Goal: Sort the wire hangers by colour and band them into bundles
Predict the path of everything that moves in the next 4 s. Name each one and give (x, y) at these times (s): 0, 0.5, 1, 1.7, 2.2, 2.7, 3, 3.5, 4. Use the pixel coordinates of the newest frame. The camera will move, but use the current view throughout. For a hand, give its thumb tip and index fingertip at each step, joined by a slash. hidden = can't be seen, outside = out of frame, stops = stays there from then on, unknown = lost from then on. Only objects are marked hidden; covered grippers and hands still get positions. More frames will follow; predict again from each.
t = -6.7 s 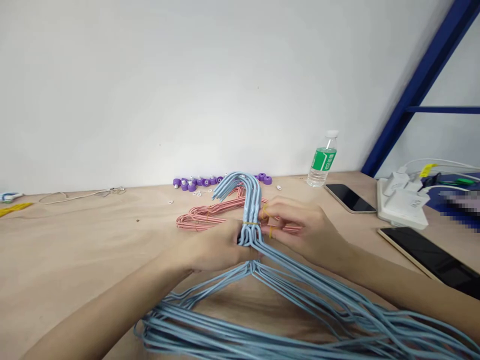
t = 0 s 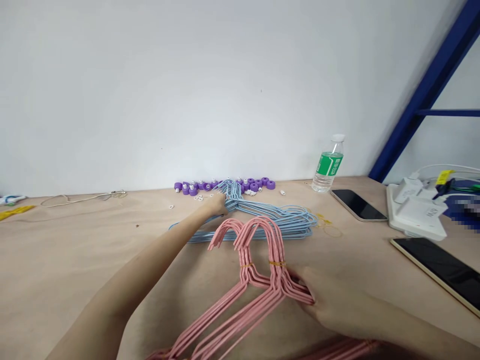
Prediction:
blue wire hanger bundle: (244, 220) (239, 214) (221, 219) stops
pink wire hanger bundle: hidden (274, 319) (270, 310) (263, 297) (255, 291) (257, 291) (263, 289) (273, 309) (247, 262)
pink wire hanger bundle: hidden (243, 309) (245, 302) (248, 292) (248, 293) (245, 294) (248, 290) stops
yellow rubber band: hidden (277, 263) (272, 256) (265, 246) (253, 234) (246, 197) (252, 197) (253, 200) hidden
yellow rubber band: hidden hidden hidden hidden hidden (361, 306) (362, 307) (367, 301) (374, 291)
yellow rubber band: hidden hidden hidden (191, 344) (178, 345) (183, 349) hidden hidden hidden
left hand: (230, 208)/(225, 205) (226, 204)/(221, 197) (211, 240)/(225, 249) (239, 285)/(243, 261) (229, 279)/(243, 267) (230, 272)/(240, 257) (235, 271)/(250, 255) (242, 273)/(256, 276) (236, 235)/(230, 253)

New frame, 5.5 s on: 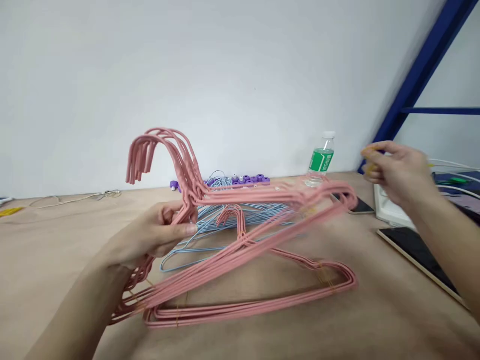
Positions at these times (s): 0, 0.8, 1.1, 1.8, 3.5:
pink wire hanger bundle: (214, 230) (196, 195) (124, 177) (147, 190) (178, 200)
yellow rubber band: (139, 299) (233, 256) (277, 240) (316, 209) (311, 213)
left hand: (202, 227)/(180, 231) (192, 172)/(181, 185) (134, 160)/(116, 172) (154, 163)/(137, 173) (195, 176)/(176, 185)

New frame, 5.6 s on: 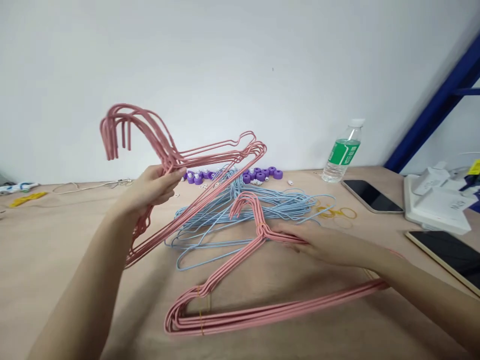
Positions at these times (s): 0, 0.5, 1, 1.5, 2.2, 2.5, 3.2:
pink wire hanger bundle: (184, 185) (223, 218) (213, 260) (247, 260) (248, 273) (248, 275) (277, 273)
pink wire hanger bundle: (266, 272) (276, 265) (307, 243) (359, 206) (323, 239) (323, 239) (318, 229)
left hand: (190, 172)/(170, 183) (222, 213)/(222, 210) (199, 246)/(193, 251) (236, 234)/(235, 230) (242, 247)/(238, 235) (245, 250)/(238, 234) (267, 263)/(277, 223)
right hand: (286, 237)/(272, 244) (298, 239)/(272, 233) unknown

